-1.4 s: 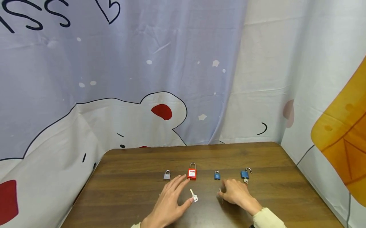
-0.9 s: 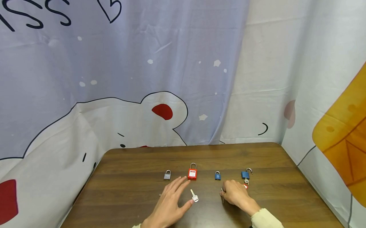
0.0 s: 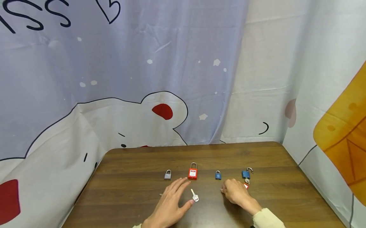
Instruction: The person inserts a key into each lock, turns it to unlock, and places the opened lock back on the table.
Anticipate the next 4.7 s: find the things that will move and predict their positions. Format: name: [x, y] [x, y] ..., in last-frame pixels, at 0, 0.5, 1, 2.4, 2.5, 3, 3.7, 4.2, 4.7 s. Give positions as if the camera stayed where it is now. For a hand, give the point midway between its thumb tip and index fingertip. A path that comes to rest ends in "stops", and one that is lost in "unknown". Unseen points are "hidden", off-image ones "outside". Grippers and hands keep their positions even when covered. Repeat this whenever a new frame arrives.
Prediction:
small silver keys on a ring: [221, 189] [220, 184] hidden [209, 177] [208, 177] [206, 180] [203, 176] [202, 175] [209, 171]
left hand: [190, 189] [189, 186] [194, 179] [201, 170] [201, 170] [198, 173] [195, 171] [195, 172] [195, 168]
right hand: [221, 190] [219, 183] [217, 174] [204, 171] [204, 172] [201, 174] [200, 170] [201, 178] [209, 176]

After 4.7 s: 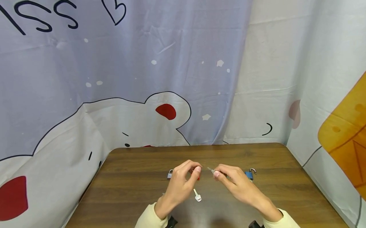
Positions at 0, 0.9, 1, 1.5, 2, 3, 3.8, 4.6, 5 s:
small blue padlock: [221, 177] [221, 177] [221, 177] [221, 177] [221, 177] [224, 173] [223, 170] [221, 163] [217, 159]
small silver keys on a ring: [212, 170] [234, 173] [235, 173] [238, 176] [241, 177] [242, 180] [242, 179] [239, 169] [236, 166]
left hand: [198, 167] [209, 163] [211, 163] [216, 161] [222, 163] [219, 175] [218, 173] [220, 163] [216, 159]
right hand: [212, 175] [233, 178] [234, 178] [239, 181] [241, 183] [242, 185] [241, 184] [239, 173] [236, 170]

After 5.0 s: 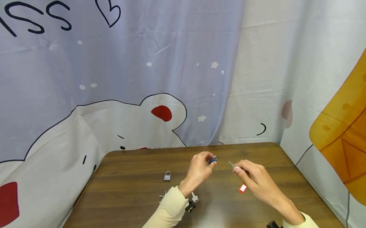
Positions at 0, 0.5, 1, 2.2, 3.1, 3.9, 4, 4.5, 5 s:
small blue padlock: [213, 160] [208, 158] [202, 155] [195, 158] [195, 162] [196, 164] stops
small silver keys on a ring: [232, 165] [227, 164] [217, 166] [202, 169] [203, 173] stops
left hand: [212, 159] [208, 157] [202, 155] [190, 156] [191, 160] [191, 163] stops
right hand: [232, 170] [227, 169] [217, 170] [201, 172] [200, 174] [200, 175] stops

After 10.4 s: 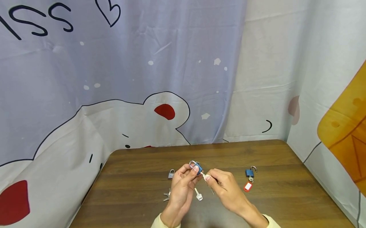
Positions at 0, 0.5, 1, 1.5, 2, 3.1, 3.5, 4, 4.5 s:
small blue padlock: [197, 167] [197, 167] [199, 169] [200, 169] [200, 170] [200, 169] [201, 174] [199, 179] [202, 179]
left hand: [194, 166] [195, 165] [197, 167] [198, 168] [198, 169] [201, 170] [200, 174] [199, 178] [199, 178]
right hand: [204, 179] [203, 179] [204, 178] [204, 178] [204, 178] [209, 169] [204, 172] [204, 175] [207, 178]

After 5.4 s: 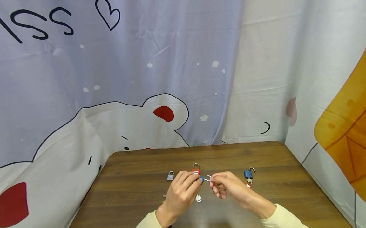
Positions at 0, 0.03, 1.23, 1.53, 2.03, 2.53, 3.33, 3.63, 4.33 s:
small blue padlock: [203, 179] [203, 179] [215, 162] [218, 164] [221, 169] [223, 170] stops
small silver keys on a ring: hidden hidden [216, 172] [221, 175] [222, 178] stops
left hand: [199, 178] [199, 178] [215, 162] [219, 165] [221, 170] [221, 171] [218, 162] [215, 159] [203, 163]
right hand: [208, 180] [208, 180] [231, 170] [230, 174] [229, 186] [230, 190] [231, 188] [228, 185] [221, 174]

